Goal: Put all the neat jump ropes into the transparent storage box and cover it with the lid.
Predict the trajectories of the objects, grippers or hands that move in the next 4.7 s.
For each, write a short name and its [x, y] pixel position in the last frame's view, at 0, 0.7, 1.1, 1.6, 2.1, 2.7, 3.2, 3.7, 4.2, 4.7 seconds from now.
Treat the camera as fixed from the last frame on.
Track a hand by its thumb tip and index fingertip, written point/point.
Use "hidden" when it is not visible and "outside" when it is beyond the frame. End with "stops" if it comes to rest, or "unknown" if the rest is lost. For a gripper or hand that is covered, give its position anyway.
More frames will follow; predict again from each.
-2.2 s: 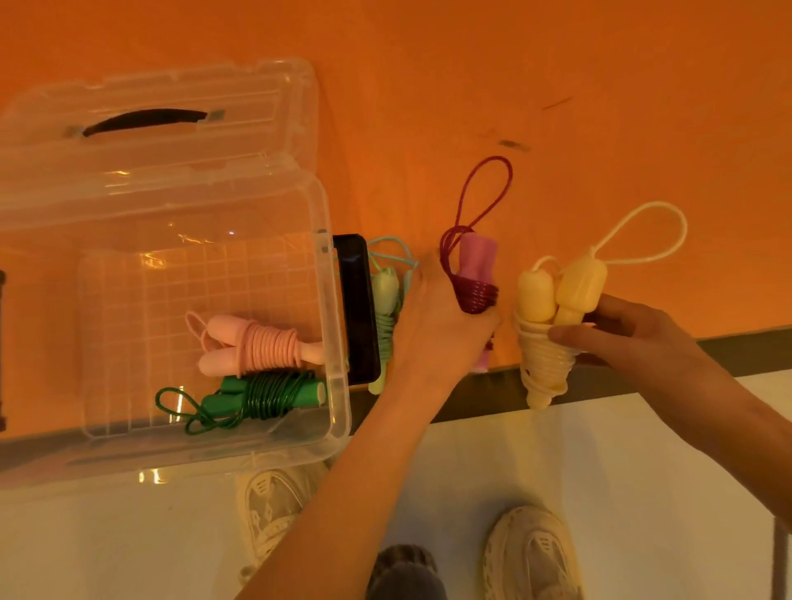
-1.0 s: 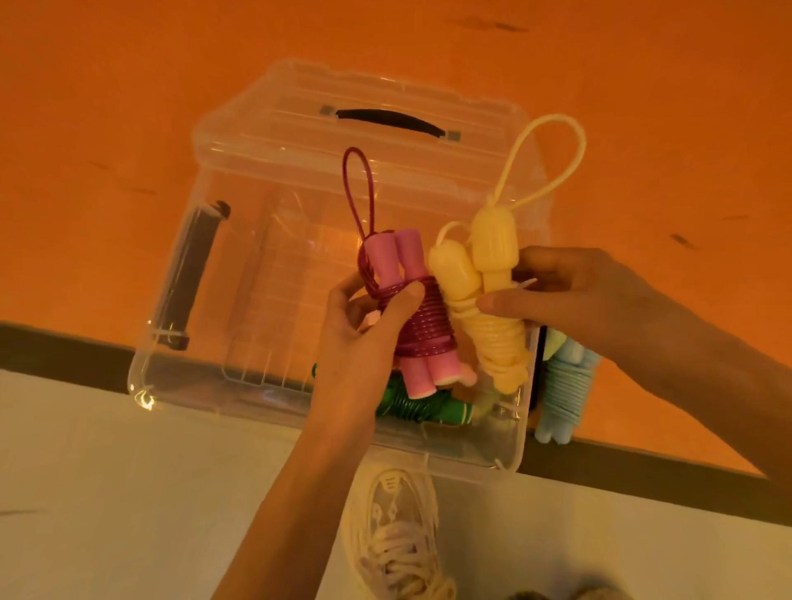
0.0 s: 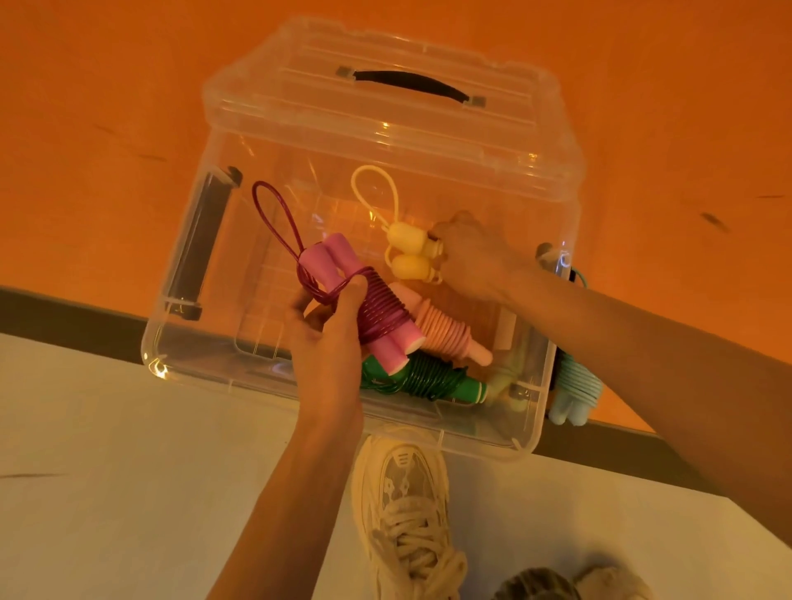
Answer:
magenta jump rope with pink handles: [363, 304] [372, 304] [353, 296] [310, 317] [305, 323] [309, 336] stops
light green jump rope: [576, 325] [576, 325] [576, 325] [576, 325] [576, 325] [576, 325] [576, 325] [576, 325] [576, 325] [593, 331]
light blue jump rope: [577, 386] [577, 386] [577, 386] [577, 386] [577, 386] [577, 386] [577, 386] [577, 386] [685, 372] [712, 382]
left hand: [362, 284]/[328, 276] [367, 289]/[330, 279] [351, 290]/[310, 271] [312, 328]/[259, 271] [300, 351]/[293, 306] [305, 347]/[296, 349] [395, 312]/[379, 280] [560, 323]/[542, 266] [648, 352]/[632, 275] [626, 371]/[609, 313]
right hand: [437, 256]/[431, 241] [419, 301]/[431, 226] [345, 291]/[343, 255] [305, 343]/[307, 288] [306, 353]/[304, 307] [318, 365]/[314, 320] [390, 346]/[386, 318] [618, 311]/[601, 301] [571, 364]/[623, 306] [615, 378]/[657, 315]

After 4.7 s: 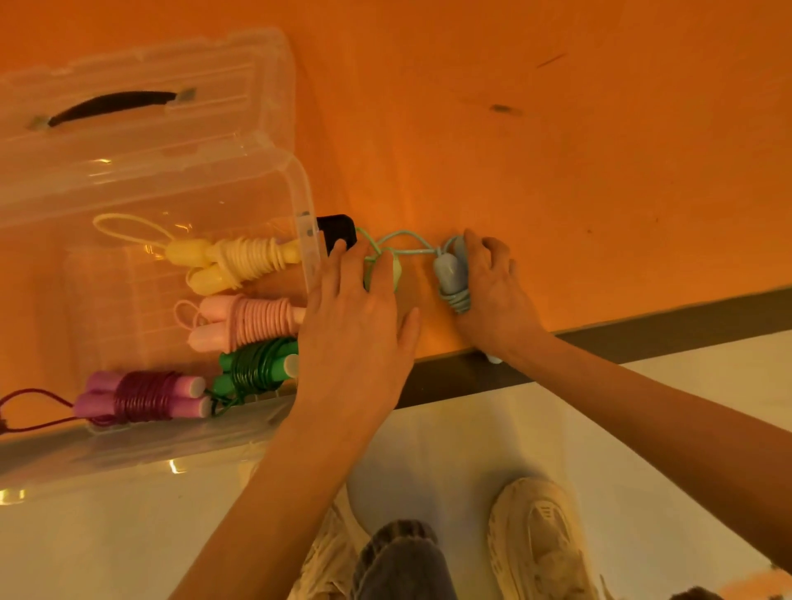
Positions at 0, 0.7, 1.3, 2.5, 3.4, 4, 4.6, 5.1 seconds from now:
light green jump rope: [387, 277] [417, 269] [424, 270] [42, 328] [117, 354] [126, 353] [105, 356] [85, 352]
light blue jump rope: [460, 291] [470, 285] [503, 280] [184, 250] [103, 256] [18, 294] [95, 287] [110, 289]
left hand: [410, 308]/[383, 256] [409, 310]/[384, 277] [437, 263]/[416, 243] outside [51, 351]/[32, 350] [104, 374]/[90, 340] [78, 364]/[75, 336] outside
right hand: [459, 304]/[471, 228] [442, 301]/[483, 229] [477, 266]/[523, 207] [153, 293]/[170, 143] [93, 297]/[44, 165] outside/[7, 259] [108, 293]/[84, 262] [31, 280]/outside

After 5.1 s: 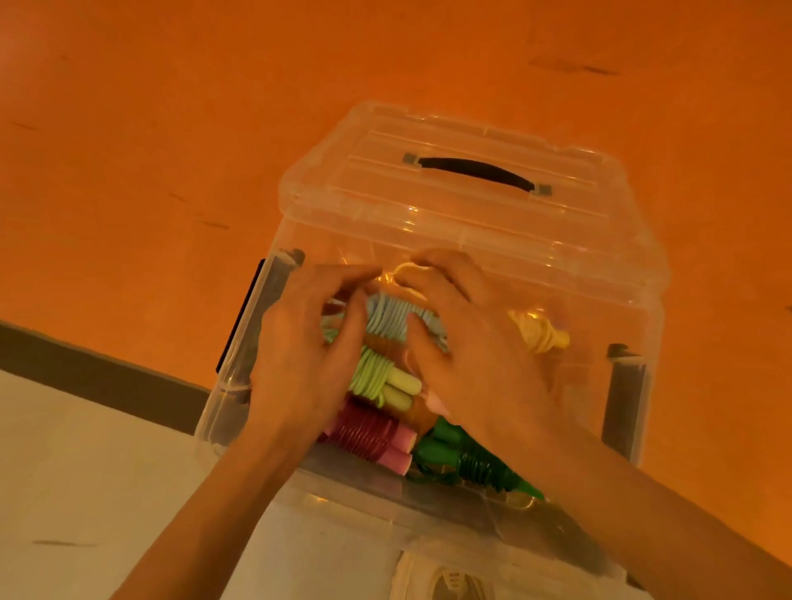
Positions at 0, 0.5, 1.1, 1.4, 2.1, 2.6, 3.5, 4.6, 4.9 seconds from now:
transparent lid with black handle: [474, 181] [474, 181] [477, 177] [481, 192] [454, 312] [442, 353] [435, 371] stops
left hand: [363, 286]/[382, 264] [373, 169]/[375, 145] [321, 150]/[315, 128] [311, 163]/[306, 132] [272, 279]/[258, 236] [249, 334]/[243, 283] [248, 325]/[228, 331] [249, 329]/[229, 302] [251, 332]/[232, 301]
right hand: [410, 311]/[395, 263] [580, 216]/[579, 186] [627, 218]/[623, 221] [656, 239]/[649, 227] [631, 382]/[680, 337] [631, 446]/[672, 382] [617, 463]/[663, 413] [621, 464]/[666, 408] [616, 456]/[662, 409]

